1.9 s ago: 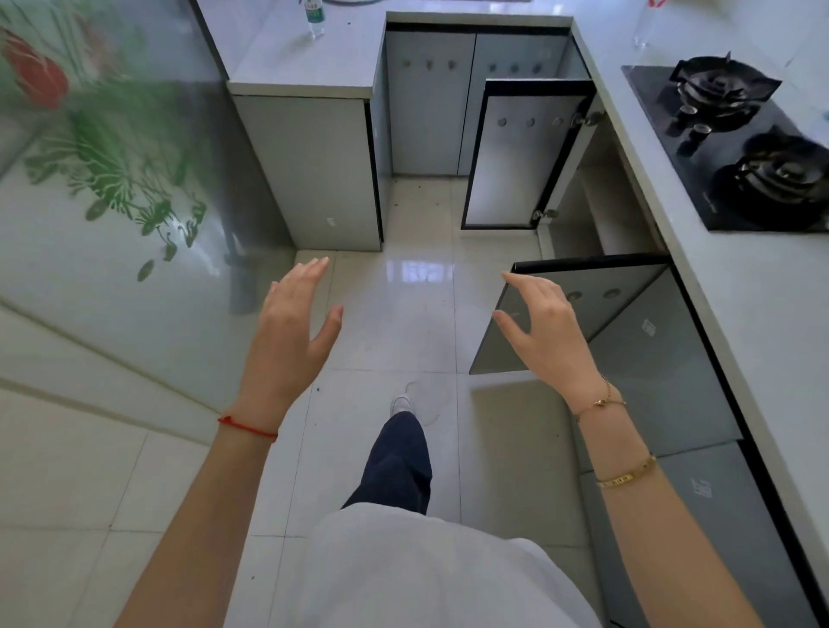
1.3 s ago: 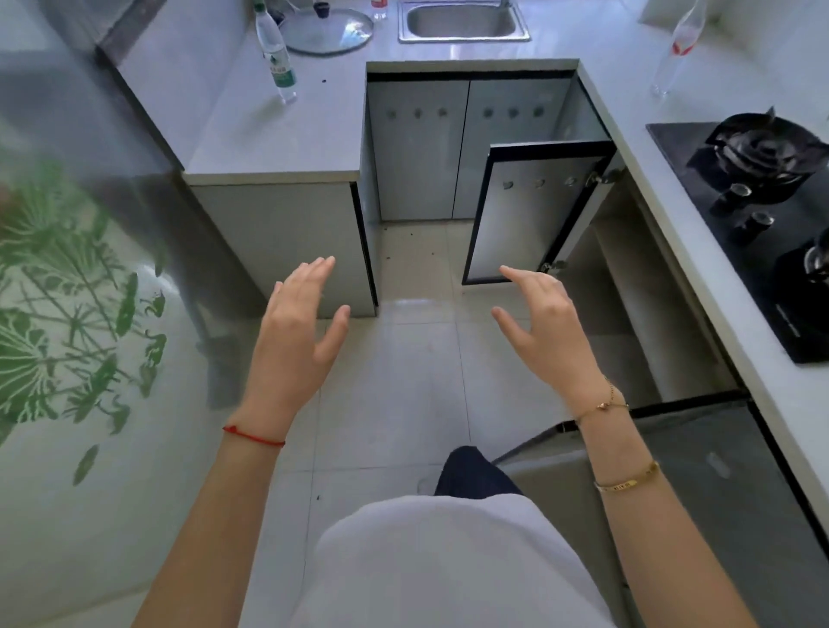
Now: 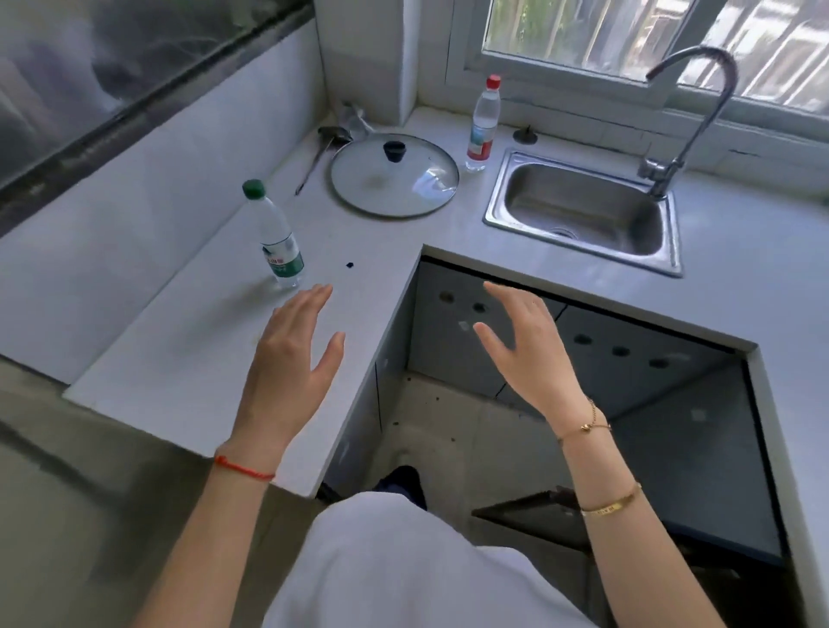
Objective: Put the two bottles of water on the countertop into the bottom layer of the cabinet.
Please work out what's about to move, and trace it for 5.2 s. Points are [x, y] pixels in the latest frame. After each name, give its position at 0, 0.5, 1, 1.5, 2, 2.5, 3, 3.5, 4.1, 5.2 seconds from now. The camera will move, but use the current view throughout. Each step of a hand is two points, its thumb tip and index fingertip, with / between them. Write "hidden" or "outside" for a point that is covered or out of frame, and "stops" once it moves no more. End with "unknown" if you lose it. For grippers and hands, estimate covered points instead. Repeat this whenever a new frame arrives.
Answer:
green-capped water bottle: [276, 238] [276, 238] [276, 238] [277, 242] [313, 217] [392, 178] [426, 160] [436, 157] [455, 178] [409, 286]
red-capped water bottle with picture label: [483, 126] [483, 126] [483, 126] [483, 126] [483, 126] [483, 126] [476, 143] [477, 153] [500, 198] [479, 304]
left hand: [340, 335]/[327, 287] [344, 244]/[325, 208] [315, 205]/[287, 171] [266, 191]/[251, 179] [310, 175]/[311, 159] [397, 134]/[397, 118] [437, 121]/[434, 105] [448, 121]/[445, 104] [464, 147]/[464, 128] [414, 261]/[426, 239]
right hand: [480, 325]/[489, 285] [456, 230]/[455, 201] [440, 195]/[434, 168] [400, 175]/[396, 151] [411, 169]/[410, 146] [484, 105]/[486, 86] [493, 88]/[494, 70] [499, 104]/[497, 92] [521, 137]/[519, 125] [494, 261]/[495, 246]

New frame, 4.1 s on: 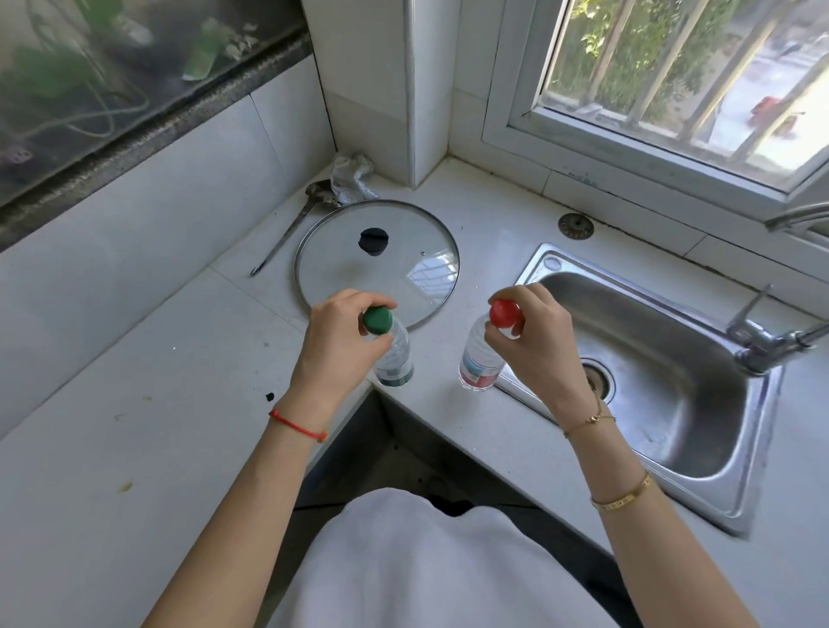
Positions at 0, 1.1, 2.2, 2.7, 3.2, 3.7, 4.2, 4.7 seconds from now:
green-capped water bottle: [391, 348] outside hidden outside outside outside outside outside
red-capped water bottle with picture label: [486, 348] [321, 616] outside outside outside outside outside outside
left hand: [386, 335]/[394, 305] [182, 594]/[207, 564] outside outside outside outside outside outside
right hand: [490, 324]/[492, 304] outside/[315, 607] outside outside outside outside outside outside

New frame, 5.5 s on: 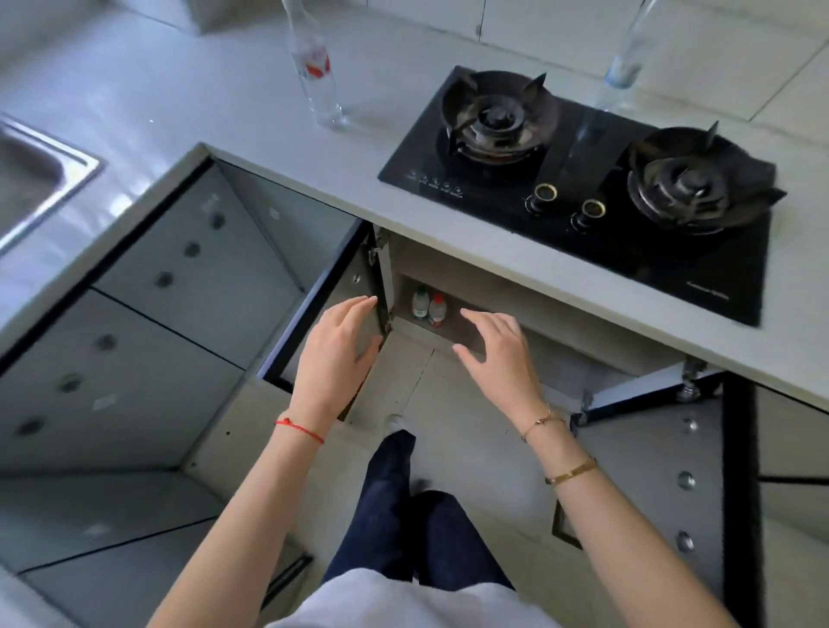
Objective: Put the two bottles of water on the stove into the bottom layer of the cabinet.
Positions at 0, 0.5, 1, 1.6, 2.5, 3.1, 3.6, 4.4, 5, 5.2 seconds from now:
white-capped water bottle with red and white label: [313, 67] [313, 67] [313, 67] [313, 67] [373, 2] [553, 20] [569, 27] [518, 191] [464, 321] [461, 328]
water bottle with blue label: [628, 61] [628, 61] [628, 61] [628, 61] [628, 61] [628, 61] [636, 57] [572, 227] [497, 338] [485, 339]
left hand: [375, 337]/[372, 299] [351, 315]/[338, 263] [336, 157]/[318, 102] outside outside outside outside [532, 144]/[554, 111] [462, 305]/[478, 284] [459, 320]/[468, 305]
right hand: [458, 344]/[464, 310] [467, 315]/[476, 270] [461, 178]/[472, 135] outside outside outside outside [611, 182]/[618, 155] [515, 322]/[515, 306] [497, 328]/[496, 317]

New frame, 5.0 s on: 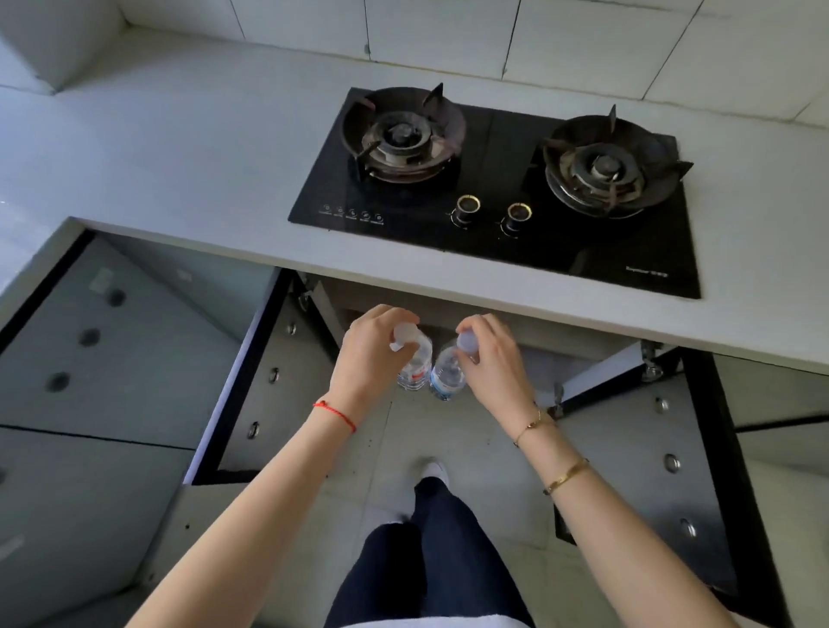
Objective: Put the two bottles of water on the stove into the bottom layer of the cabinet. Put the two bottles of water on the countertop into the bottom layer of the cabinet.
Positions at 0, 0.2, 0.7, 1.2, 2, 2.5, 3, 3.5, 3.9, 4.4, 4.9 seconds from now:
white-capped water bottle with red and white label: [413, 359] [415, 359] [415, 352] [421, 343] [416, 347] [416, 347] [416, 347] [416, 347] [416, 347] [416, 347] hidden
water bottle with blue label: [452, 368] [443, 364] [433, 355] [436, 349] [438, 353] [438, 353] [438, 353] [438, 353] [438, 353] [438, 353] hidden
left hand: [405, 348]/[416, 320] [409, 354]/[415, 336] [416, 346]/[416, 338] [423, 340]/[423, 333] [413, 353]/[412, 343] [376, 368]/[377, 339] [413, 457]/[423, 400] outside/[791, 585] outside outside outside
right hand: [466, 352]/[461, 335] [451, 354]/[447, 342] [437, 354]/[435, 344] [439, 345]/[437, 337] [444, 360]/[445, 342] [470, 372]/[477, 341] [589, 492]/[618, 439] outside outside outside outside

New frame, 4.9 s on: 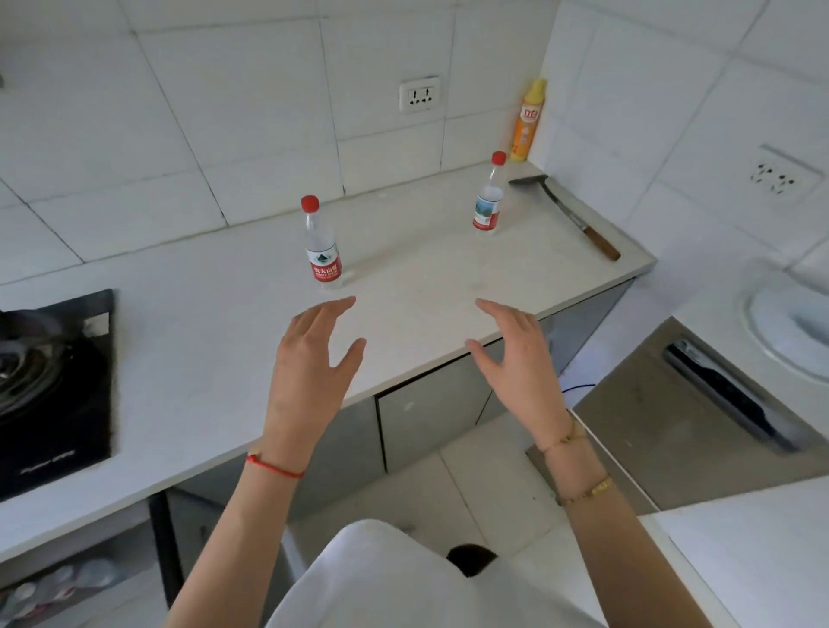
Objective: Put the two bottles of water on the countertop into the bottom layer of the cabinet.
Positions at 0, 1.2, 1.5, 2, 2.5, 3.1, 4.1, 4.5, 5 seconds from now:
red-capped water bottle with red label: [321, 243] [326, 241] [349, 226] [429, 211] [451, 215] [449, 347] outside outside outside
red-capped water bottle with picture label: [490, 195] [490, 195] [490, 195] [488, 199] [486, 200] [446, 303] outside outside outside
left hand: [359, 342]/[350, 300] [318, 209]/[312, 194] [350, 196]/[346, 180] [432, 181]/[432, 165] [458, 191]/[454, 173] [462, 325]/[447, 307] outside unknown
right hand: [471, 341]/[480, 302] [429, 193]/[426, 171] [449, 186]/[449, 164] [499, 161]/[502, 141] [498, 176]/[499, 161] [466, 273]/[450, 254] outside outside outside

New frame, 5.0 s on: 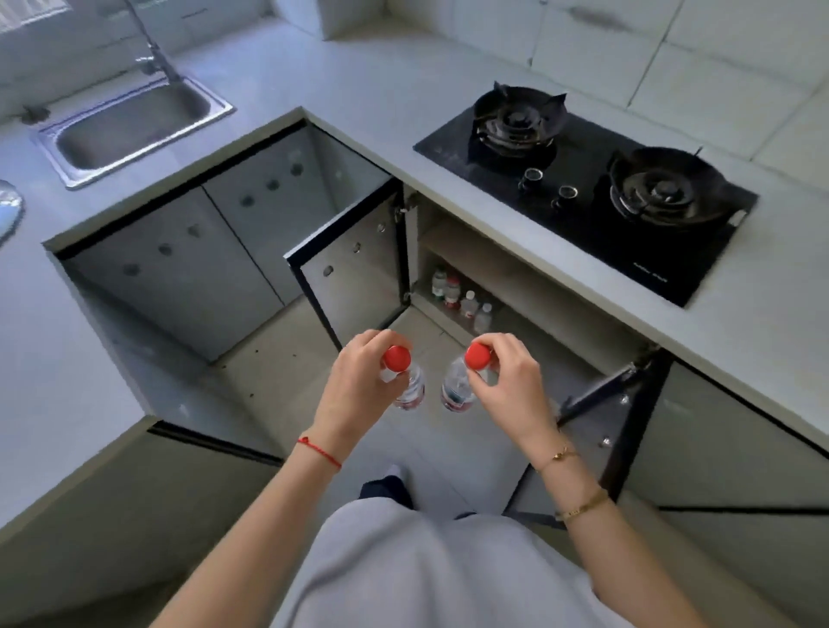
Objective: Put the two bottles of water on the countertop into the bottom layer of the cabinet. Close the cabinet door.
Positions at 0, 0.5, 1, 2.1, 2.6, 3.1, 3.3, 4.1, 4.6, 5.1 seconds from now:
red-capped water bottle with red label: [405, 379] [455, 315] [493, 319] [508, 334] [506, 331] [506, 331] [506, 331] [506, 331] [506, 331] hidden
red-capped water bottle with picture label: [462, 381] [487, 326] [512, 330] [518, 343] stops
black-framed grey cabinet door: [356, 272] [356, 272] [356, 272] [356, 272] [356, 272] [356, 272] [356, 272] [356, 272] [364, 288] [397, 308]
left hand: [401, 374]/[407, 350] [453, 312]/[461, 298] [492, 318]/[495, 310] [511, 332]/[517, 322] [493, 322]/[497, 315] [444, 328]/[447, 319] [414, 331]/[416, 319] [314, 302]/[285, 286] [324, 305]/[308, 288] [372, 327]/[366, 310]
right hand: [472, 369]/[474, 351] [498, 325]/[506, 313] [516, 332]/[522, 324] [522, 340]/[529, 335] [511, 336]/[518, 331] [472, 332]/[480, 321] [445, 331]/[453, 318] [308, 280]/[304, 256] [303, 285]/[297, 265] [366, 305]/[364, 286]

